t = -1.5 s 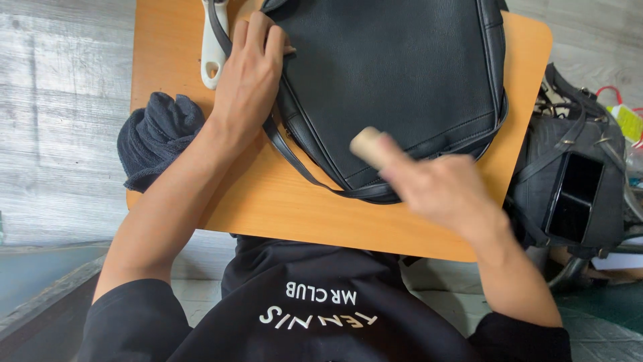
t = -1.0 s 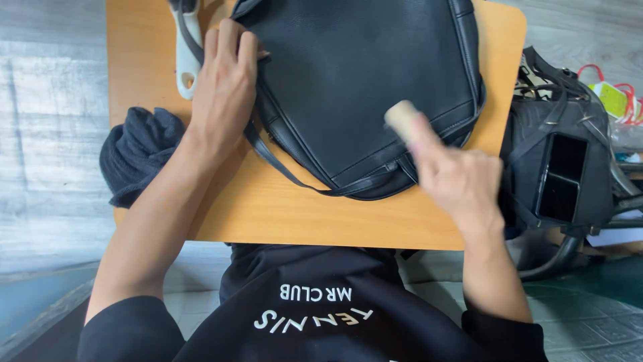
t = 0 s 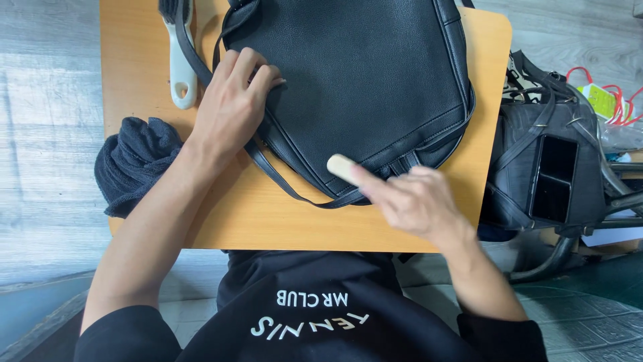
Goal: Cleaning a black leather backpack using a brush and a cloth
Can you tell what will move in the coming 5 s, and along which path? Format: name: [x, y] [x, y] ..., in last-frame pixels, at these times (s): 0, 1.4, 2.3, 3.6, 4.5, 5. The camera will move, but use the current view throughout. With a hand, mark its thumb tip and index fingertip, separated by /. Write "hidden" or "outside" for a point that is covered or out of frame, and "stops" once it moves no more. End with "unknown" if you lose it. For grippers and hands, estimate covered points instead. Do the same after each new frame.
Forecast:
small wooden brush: [350, 172] [363, 87] [309, 140] [376, 87] stops
black smartphone: [554, 179] [554, 179] [554, 179] [557, 169] [554, 184] [576, 178]
right hand: [380, 178]/[362, 154] [387, 117]/[368, 63] [335, 148]/[311, 117] [529, 177]/[572, 183] [553, 221]/[574, 174] [559, 170]/[599, 207]

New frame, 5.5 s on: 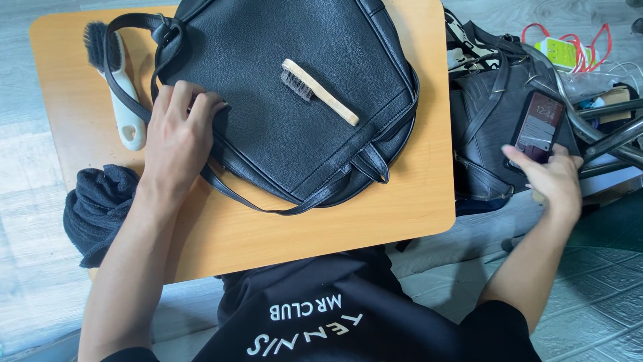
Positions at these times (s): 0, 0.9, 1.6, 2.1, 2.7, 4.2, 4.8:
small wooden brush: [318, 90] [318, 90] [318, 90] [318, 90] [308, 77] [331, 76] [331, 76]
right hand: [512, 151]/[551, 151] [527, 165]/[552, 150] [502, 155]/[550, 164] [507, 145]/[564, 149] [326, 86]/[319, 67] [511, 117]/[540, 115] [530, 177]/[546, 164]

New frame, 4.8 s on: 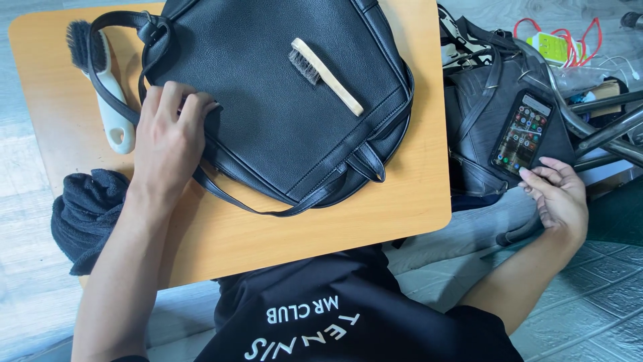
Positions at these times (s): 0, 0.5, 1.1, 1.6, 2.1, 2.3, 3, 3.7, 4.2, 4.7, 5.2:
small wooden brush: [325, 75] [325, 75] [325, 75] [325, 75] [325, 75] [326, 76] [247, 106] [301, 25] [218, 39] [176, 59] [222, 95]
left hand: [212, 100]/[206, 100] [211, 99]/[206, 100] [212, 100]/[205, 100] [211, 98]/[207, 99] [212, 99]/[206, 100] [213, 99]/[208, 99] [210, 96]/[203, 97] [194, 94]/[181, 104] [138, 82]/[132, 90] [133, 86]/[132, 85] [147, 87]/[139, 63]
right hand: [525, 173]/[540, 159] [529, 170]/[539, 158] [523, 147]/[547, 139] [530, 140]/[544, 139] [479, 112]/[498, 96] [321, 126]/[345, 79] [275, 113]/[251, 83] [299, 66]/[291, 25] [235, 65]/[209, 25] [205, 83]/[162, 58] [244, 110]/[217, 71]

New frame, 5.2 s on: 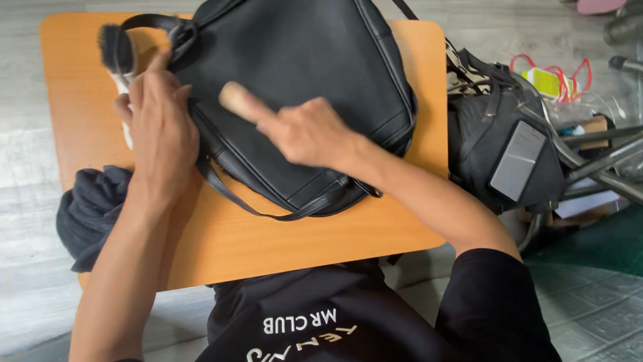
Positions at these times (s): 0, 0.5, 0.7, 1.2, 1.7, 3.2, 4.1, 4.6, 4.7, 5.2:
small wooden brush: [244, 104] [259, 102] [264, 80] [261, 89] [313, 40] [272, 26] [227, 81] [261, 44] [249, 64] [264, 10]
black leather backpack: [293, 99] [301, 99] [301, 97] [302, 97] [304, 101] [313, 101] [307, 99] [307, 99] [312, 98] [305, 103]
left hand: [177, 92]/[172, 69] [178, 89]/[178, 70] [180, 87]/[179, 81] [187, 89]/[184, 84] [191, 88]/[185, 84] [188, 83]/[177, 86] [171, 91]/[169, 93] [198, 106]/[192, 103] [212, 112]/[200, 106] [172, 90]/[168, 99]
right hand: [264, 119]/[244, 81] [287, 115]/[264, 83] [293, 103]/[273, 67] [293, 111]/[268, 82] [310, 77]/[306, 36] [284, 61]/[266, 14] [250, 104]/[213, 71] [274, 72]/[260, 33] [271, 79]/[253, 44] [271, 46]/[263, 0]

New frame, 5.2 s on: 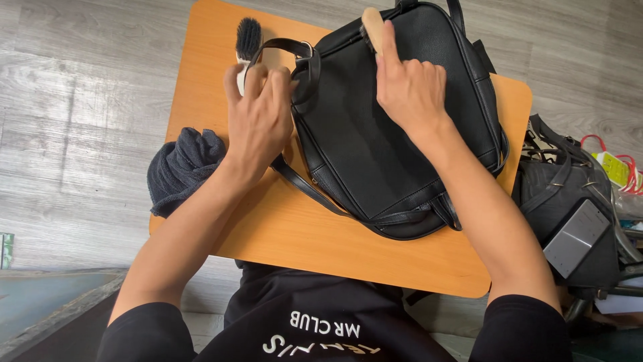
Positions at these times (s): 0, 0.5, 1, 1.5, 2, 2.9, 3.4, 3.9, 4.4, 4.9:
small wooden brush: [376, 33] [371, 46] [328, 89] [393, 56] [402, 49] [365, 106] [333, 163] [342, 170] [405, 125] [459, 86]
left hand: [293, 79]/[285, 85] [307, 90]/[299, 92] [297, 85]/[291, 89] [298, 83]/[291, 87] [314, 88]/[293, 97] [312, 85]/[292, 93] [313, 88]/[293, 93] stops
right hand: [374, 65]/[383, 25] [378, 72]/[389, 33] [349, 110]/[342, 72] [390, 88]/[396, 51] [402, 78]/[416, 39] [380, 130]/[384, 89] [356, 169]/[339, 140] [369, 178]/[351, 147] [413, 151]/[397, 118] [446, 119]/[447, 76]

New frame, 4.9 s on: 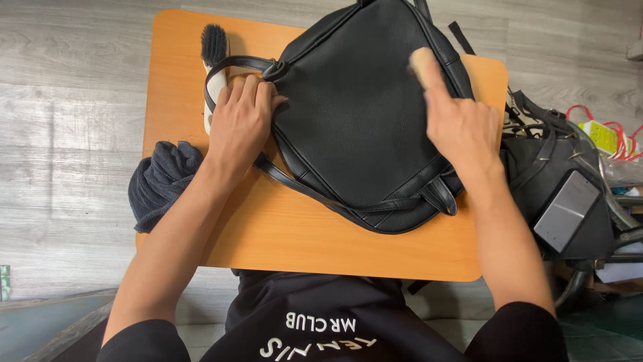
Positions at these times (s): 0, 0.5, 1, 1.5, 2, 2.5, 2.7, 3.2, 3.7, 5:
small wooden brush: [428, 72] [420, 82] [368, 173] [423, 162] [460, 150] [380, 219] [456, 160] [382, 206] [396, 139] [407, 97]
left hand: [284, 91]/[264, 98] [284, 91]/[264, 100] [285, 90]/[265, 98] [287, 91]/[267, 96] [292, 94]/[274, 100] [315, 118]/[300, 119] [313, 122]/[298, 121] [309, 120]/[296, 118] [310, 123]/[296, 120] [307, 123]/[287, 124]
right hand: [419, 107]/[414, 64] [427, 114]/[410, 78] [391, 180]/[372, 155] [443, 180]/[428, 158] [456, 181]/[447, 150] [410, 230]/[389, 216] [448, 193]/[434, 159] [401, 214]/[384, 186] [399, 166]/[383, 134] [569, 210]/[626, 239]

